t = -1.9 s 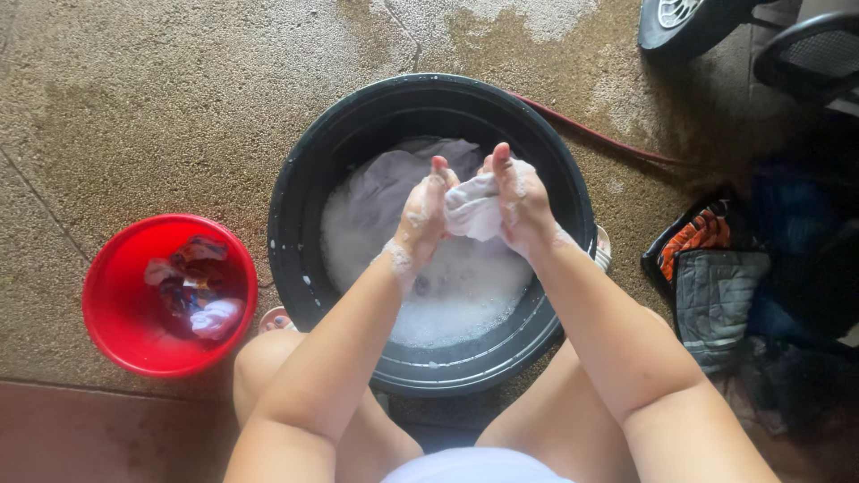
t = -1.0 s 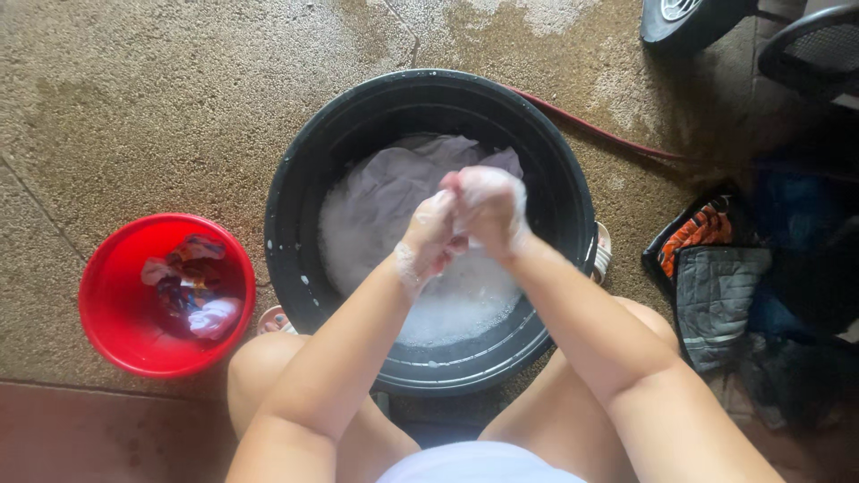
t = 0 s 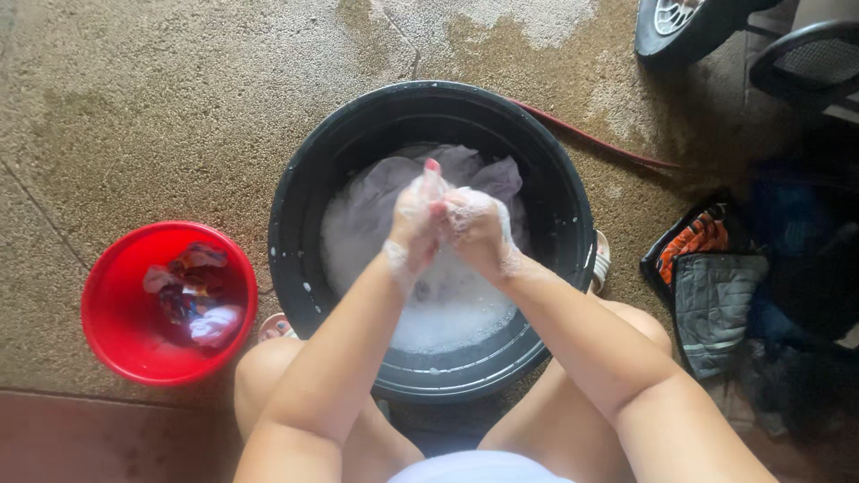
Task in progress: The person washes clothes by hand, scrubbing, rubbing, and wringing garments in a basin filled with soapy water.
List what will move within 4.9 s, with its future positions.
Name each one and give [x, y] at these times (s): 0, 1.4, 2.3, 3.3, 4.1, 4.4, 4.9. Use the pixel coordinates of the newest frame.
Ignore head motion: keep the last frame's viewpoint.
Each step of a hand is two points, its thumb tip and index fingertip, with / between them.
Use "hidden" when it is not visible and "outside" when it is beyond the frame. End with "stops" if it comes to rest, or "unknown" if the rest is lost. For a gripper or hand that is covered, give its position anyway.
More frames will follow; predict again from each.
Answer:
small white sock: [451, 208] [459, 217] [472, 216] [453, 212] [450, 216] [462, 213] [458, 216]
left hand: [428, 160]/[448, 182] [451, 175]/[469, 193] [462, 168]/[474, 197] [434, 158]/[455, 177] [432, 178]/[450, 182] [456, 179]/[476, 194] [449, 177]/[456, 203]
right hand: [433, 204]/[443, 212] [453, 208]/[455, 203] [489, 142]/[478, 175] [462, 180]/[454, 193] [430, 203]/[430, 192] [453, 172]/[463, 202] [460, 170]/[459, 175]

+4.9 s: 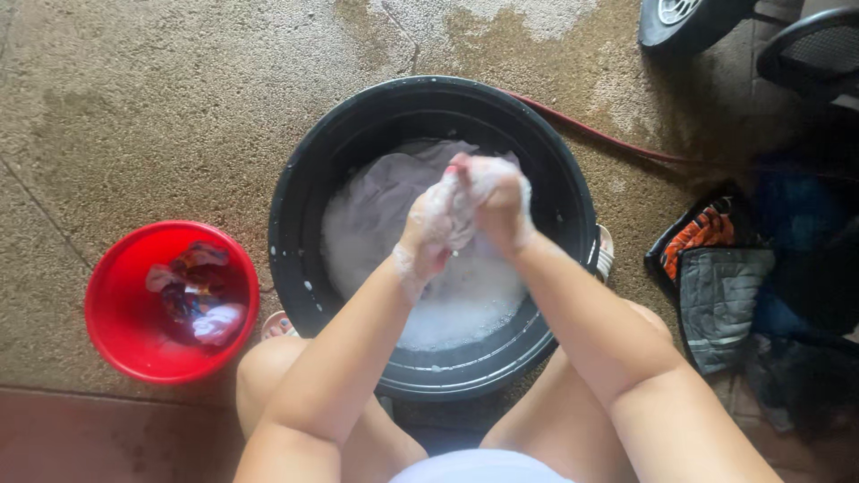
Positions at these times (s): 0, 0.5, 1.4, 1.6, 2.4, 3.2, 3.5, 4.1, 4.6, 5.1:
small white sock: [458, 215] [440, 197] [453, 223] [448, 224] [439, 180] [446, 189] [448, 191] [474, 198] [442, 231] [456, 265]
left hand: [448, 176]/[456, 202] [381, 140]/[399, 164] [450, 189]/[467, 198] [437, 195]/[458, 193] [385, 163]/[385, 171] [409, 190]/[401, 158] [414, 184]/[409, 171] [351, 159]/[331, 156] [406, 184]/[408, 174] [450, 266]/[446, 253]
right hand: [459, 168]/[459, 174] [477, 204]/[477, 203] [437, 230]/[441, 229] [465, 180]/[467, 182] [498, 166]/[503, 167] [505, 166]/[489, 163] [504, 167]/[494, 167] [473, 212]/[483, 205] [461, 231]/[467, 232] [469, 273]/[458, 267]

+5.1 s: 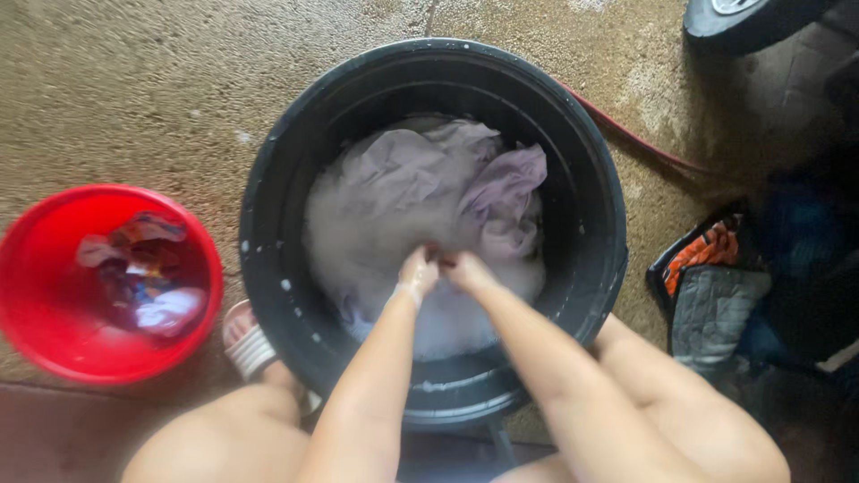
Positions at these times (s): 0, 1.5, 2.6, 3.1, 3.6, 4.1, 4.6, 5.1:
small white sock: [440, 260] [476, 215] [507, 209] [433, 208] [108, 190] [111, 262] stops
white shirt with label: hidden hidden hidden hidden hidden [424, 263] [427, 251] [448, 301]
left hand: [433, 261]/[430, 246] [438, 190]/[480, 190] [521, 219]/[519, 212] [435, 199]/[426, 205] [141, 183]/[117, 170] [410, 246]/[405, 230] [443, 214]/[434, 215] [442, 269]/[469, 246]
right hand: [454, 271]/[442, 263] [487, 245]/[497, 225] [508, 160]/[498, 186] [446, 243]/[451, 241] [411, 286]/[410, 250] [443, 263]/[430, 252] [460, 268]/[474, 215] [476, 275]/[465, 215]

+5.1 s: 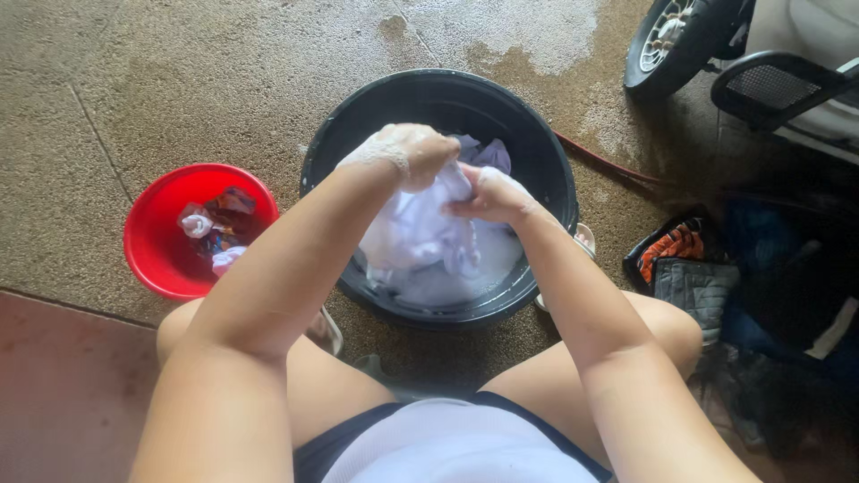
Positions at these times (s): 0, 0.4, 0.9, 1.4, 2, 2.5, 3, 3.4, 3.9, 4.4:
white shirt with label: [427, 221] [432, 213] [419, 206] [430, 226] [429, 226] [452, 205] [422, 180] [407, 202] [429, 176] [435, 175]
left hand: [420, 178]/[440, 173] [431, 148]/[442, 147] [414, 164]/[416, 159] [461, 182]/[471, 177] [414, 163]/[426, 163] [392, 200]/[399, 213] [353, 154]/[410, 146] [382, 159]/[405, 169] [362, 157]/[400, 175] [401, 212]/[396, 188]
right hand: [450, 209]/[443, 168] [450, 227]/[441, 194] [430, 230]/[429, 224] [423, 199]/[410, 205] [435, 210]/[422, 214] [535, 124]/[541, 136] [502, 155]/[495, 144] [461, 195]/[446, 170] [497, 141]/[498, 135] [483, 132]/[480, 110]

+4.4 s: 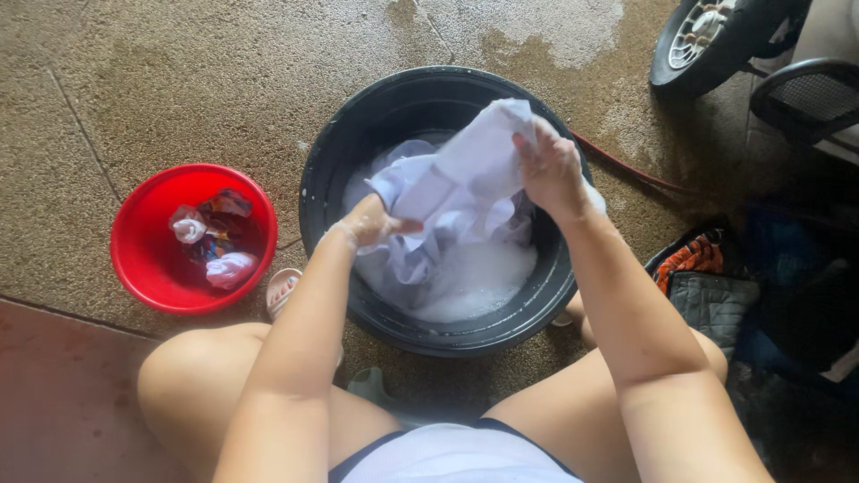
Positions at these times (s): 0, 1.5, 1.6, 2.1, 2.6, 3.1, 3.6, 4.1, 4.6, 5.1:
white shirt with label: [454, 185] [445, 183] [450, 187] [417, 202] [440, 226] [429, 210] [452, 210] [457, 223] [468, 222] [466, 268]
left hand: [415, 222]/[409, 194] [392, 225]/[393, 200] [375, 221]/[380, 210] [409, 192]/[413, 192] [495, 233]/[497, 218] [389, 173]/[397, 163] [430, 173]/[441, 173] [456, 209]/[451, 176] [443, 174]/[451, 181] [476, 201]/[497, 214]
right hand: [511, 143]/[509, 118] [532, 131]/[512, 118] [551, 116]/[544, 107] [429, 216]/[435, 213] [384, 229]/[381, 222] [490, 206]/[484, 198] [506, 238]/[514, 162] [473, 204]/[465, 193] [513, 202]/[501, 194] [464, 207]/[466, 206]

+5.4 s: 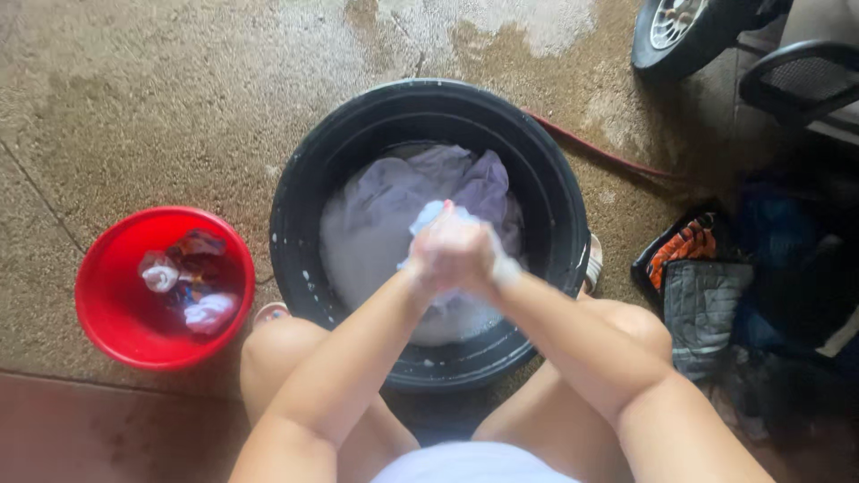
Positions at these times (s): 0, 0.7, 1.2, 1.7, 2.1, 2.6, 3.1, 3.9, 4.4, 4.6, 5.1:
white shirt with label: [447, 255] [439, 244] [436, 232] [439, 229] [445, 229] [471, 233] [476, 237] [462, 254] [467, 263] stops
left hand: [460, 198]/[478, 215] [463, 199]/[479, 211] [467, 201]/[484, 211] [469, 203]/[479, 207] [462, 197]/[479, 205] [436, 195]/[450, 205] [444, 248]/[448, 239] [446, 207]/[454, 193] [455, 209]/[467, 218] [468, 210]/[483, 214] [458, 205]/[474, 211]
right hand: [456, 187]/[463, 204] [444, 215]/[448, 208] [444, 203]/[446, 201] [456, 191]/[461, 184] [441, 213]/[441, 210] [518, 171]/[513, 164] [508, 187]/[489, 200] [456, 207]/[458, 222] [456, 211]/[451, 222] [463, 191]/[474, 212] [446, 200]/[457, 215]

